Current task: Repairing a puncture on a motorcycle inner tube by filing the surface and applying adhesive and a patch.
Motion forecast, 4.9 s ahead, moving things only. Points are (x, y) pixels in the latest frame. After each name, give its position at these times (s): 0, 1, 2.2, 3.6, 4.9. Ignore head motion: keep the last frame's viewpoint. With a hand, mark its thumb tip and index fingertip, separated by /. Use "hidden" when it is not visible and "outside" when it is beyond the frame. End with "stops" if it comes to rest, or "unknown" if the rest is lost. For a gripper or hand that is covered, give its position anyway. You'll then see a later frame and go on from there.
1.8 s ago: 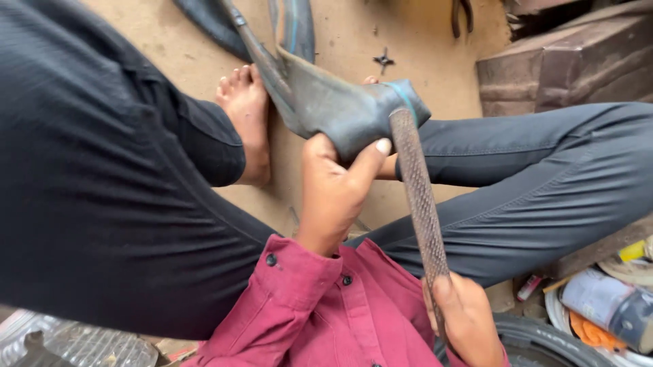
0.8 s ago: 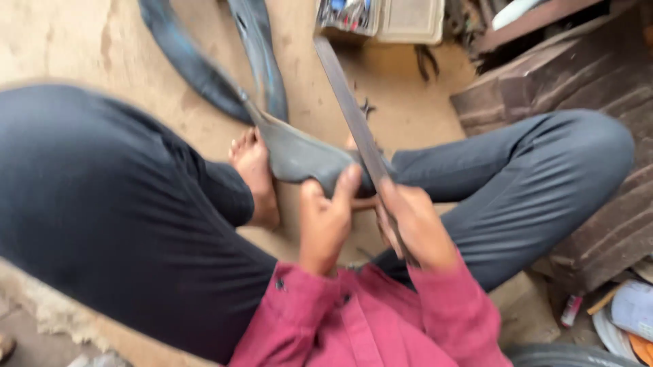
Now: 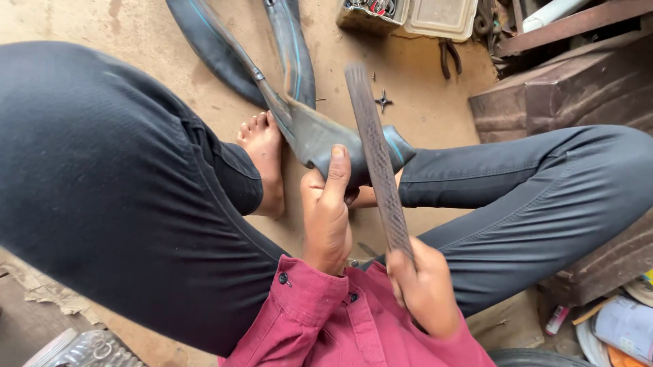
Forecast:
black rubber inner tube with blue stripe: (314, 133) (303, 124) (311, 135) (315, 134) (332, 133)
long metal rasp file: (383, 178) (381, 203) (381, 182) (372, 94) (377, 119)
left hand: (337, 151)/(352, 163) (318, 152)/(344, 155) (366, 167)/(372, 165) (367, 172)/(370, 171) (372, 174)/(377, 163)
right hand: (393, 256)/(394, 269) (393, 267)/(393, 235) (388, 263)/(401, 211) (384, 182)/(400, 120) (398, 210)/(398, 150)

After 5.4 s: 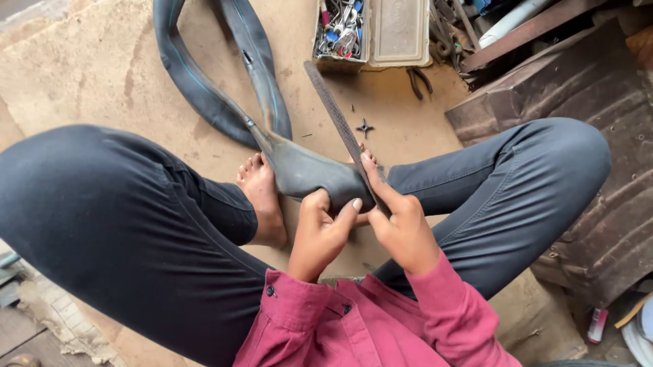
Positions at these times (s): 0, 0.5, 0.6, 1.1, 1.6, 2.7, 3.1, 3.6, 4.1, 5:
black rubber inner tube with blue stripe: (299, 166) (299, 166) (302, 164) (297, 170) (300, 179) (292, 176) (301, 162) (299, 165) (311, 157) (361, 238)
long metal rasp file: (347, 138) (341, 139) (344, 129) (480, 141) (470, 143) (374, 242) (377, 249) (430, 183) (462, 188) (467, 189)
left hand: (356, 206)/(336, 219) (356, 206)/(360, 195) (347, 196)/(348, 181) (354, 194)/(341, 179) (286, 183)/(309, 182) (262, 193)/(291, 173) (290, 182)/(322, 172) (272, 190)/(298, 177) (232, 218)/(329, 169) (359, 161)/(377, 164)
right hand: (377, 208)/(367, 153) (378, 204)/(363, 151) (383, 206)/(372, 150) (465, 217)/(475, 167) (457, 215)/(464, 165) (423, 286)/(419, 245) (418, 304)/(398, 267) (426, 242)/(415, 224) (462, 243)/(465, 203) (473, 252)/(478, 211)

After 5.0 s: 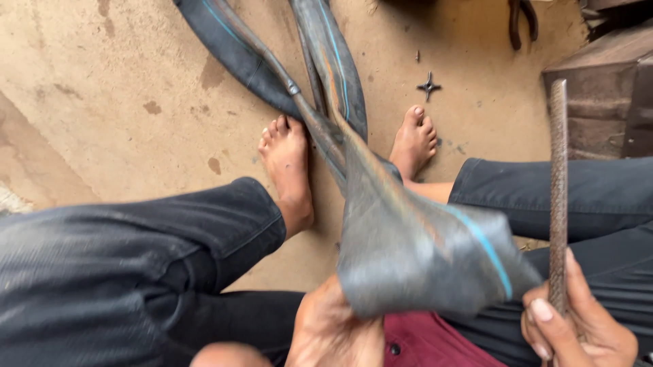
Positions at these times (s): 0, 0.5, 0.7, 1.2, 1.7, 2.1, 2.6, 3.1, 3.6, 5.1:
black rubber inner tube with blue stripe: (383, 209) (388, 143) (385, 162) (420, 209) (490, 169) (512, 149) (494, 148) (465, 142) (475, 146) hidden
long metal rasp file: (558, 219) (570, 204) (581, 220) (594, 222) outside outside outside outside outside hidden
left hand: (397, 114)/(421, 124) (302, 195)/(364, 180) (243, 257)/(355, 212) (213, 296)/(412, 228) (272, 231)/(418, 194) (418, 134)/(403, 143) (317, 94)/(311, 91) (471, 214)/(425, 172) (403, 136)/(417, 122) unknown
right hand: (541, 308)/(566, 256) (539, 295)/(566, 238) (542, 300)/(576, 244) (540, 244)/(552, 216) outside outside (645, 158)/outside (604, 148)/(620, 126) (594, 201)/(625, 163) unknown

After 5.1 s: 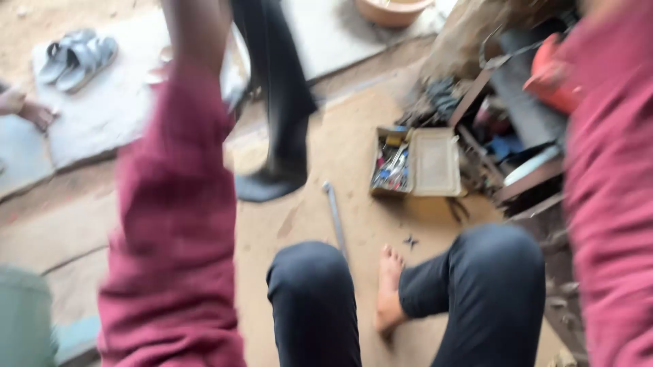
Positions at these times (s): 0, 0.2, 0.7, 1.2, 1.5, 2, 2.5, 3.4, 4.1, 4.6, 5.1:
black rubber inner tube with blue stripe: (281, 97) (277, 168) (330, 208) (323, 208) (324, 205) (313, 167) (304, 212) (314, 182) (329, 231) (331, 241) (328, 247)
long metal rasp file: hidden hidden (454, 261) (421, 235) stops
crumpled red and silver adhesive tube: hidden hidden hidden hidden hidden (436, 166) (375, 210) (365, 208) (367, 247) (377, 259) (363, 253)
left hand: (219, 116)/(213, 67) (255, 191)/(250, 140) (336, 211)/(339, 209) (326, 216)/(327, 210) (322, 213)/(323, 210) (319, 177)/(320, 179) (323, 226)/(321, 219) (329, 184)/(317, 183) (330, 247)/(332, 236) (339, 250)/(343, 244) (342, 255)/(342, 248)
right hand: (461, 1)/(478, 3) (450, 126)/(465, 133) (450, 276)/(455, 283) (406, 184)/(407, 180) (399, 186)/(393, 183) (446, 160)/(442, 150) (373, 183)/(375, 203) (339, 195)/(357, 202) (343, 241)/(362, 245) (355, 257)/(376, 259) (365, 225)/(369, 228)

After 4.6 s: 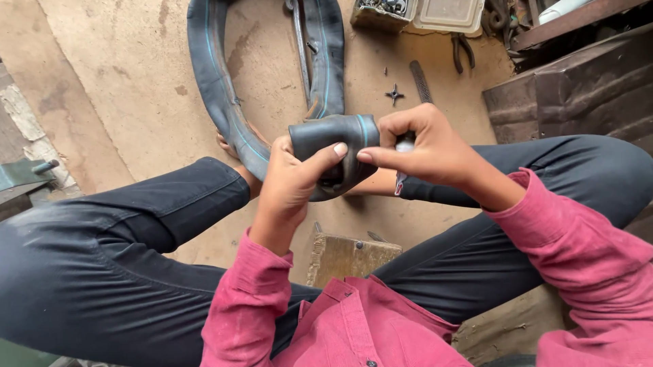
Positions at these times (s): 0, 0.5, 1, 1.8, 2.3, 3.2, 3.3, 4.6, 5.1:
black rubber inner tube with blue stripe: (329, 131) (322, 135) (308, 135) (312, 136) (317, 140) (310, 138) (309, 137) (313, 139) (315, 143)
crumpled red and silver adhesive tube: (403, 163) (383, 156) (335, 148) (340, 159) (345, 162) (336, 155) (335, 154) (346, 151) (369, 164)
small black adhesive cap: hidden hidden (366, 135) hidden hidden hidden hidden hidden (397, 157)
left hand: (344, 150)/(348, 137) (344, 151)/(344, 136) (336, 146)/(334, 131) (344, 154)/(343, 142) (350, 155)/(349, 146) (339, 153)/(340, 142) (337, 154)/(336, 143) (349, 154)/(350, 144) (369, 172)/(364, 159)
right hand: (367, 158)/(399, 161) (394, 109)/(398, 112) (366, 139)/(357, 127) (378, 160)/(358, 146) (370, 161)/(370, 152) (371, 152)/(367, 139) (373, 152)/(374, 144) (380, 139)/(371, 132) (400, 168)/(389, 158)

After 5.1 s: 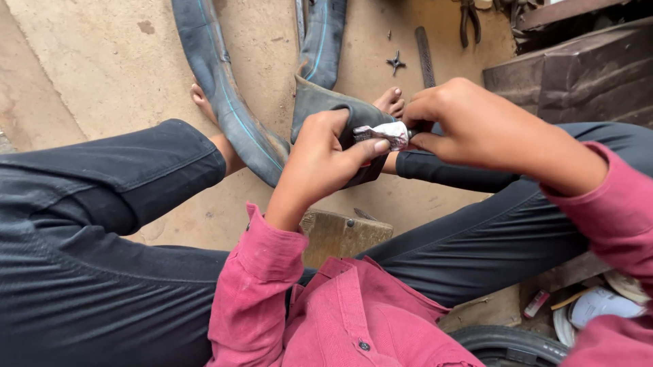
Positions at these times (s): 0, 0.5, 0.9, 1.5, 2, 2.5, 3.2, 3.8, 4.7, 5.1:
black rubber inner tube with blue stripe: (321, 102) (314, 97) (331, 97) (347, 89) (366, 94) (350, 88) (341, 94) (340, 94) (333, 94) (330, 94)
crumpled red and silver adhesive tube: (381, 136) (381, 129) (376, 124) (379, 104) (413, 96) (428, 142) (425, 143) (443, 88) (429, 93) (433, 93)
small black adhesive cap: (414, 133) (411, 122) (413, 113) (447, 91) hidden hidden hidden hidden hidden hidden
left hand: (381, 145)/(374, 130) (383, 139)/(380, 129) (380, 126)/(380, 119) (387, 114)/(387, 105) (356, 89)/(380, 113) (376, 116)/(377, 99) (390, 128)/(379, 127) (389, 124)/(386, 109) (379, 123)/(380, 108) (378, 125)/(380, 108)
right hand: (417, 145)/(405, 132) (412, 131)/(406, 119) (418, 125)/(409, 106) (442, 96)/(432, 89) (418, 110)/(414, 91) (444, 123)/(410, 111) (425, 132)/(435, 139) (419, 98)/(421, 94) (410, 101)/(416, 97) (411, 104)/(419, 99)

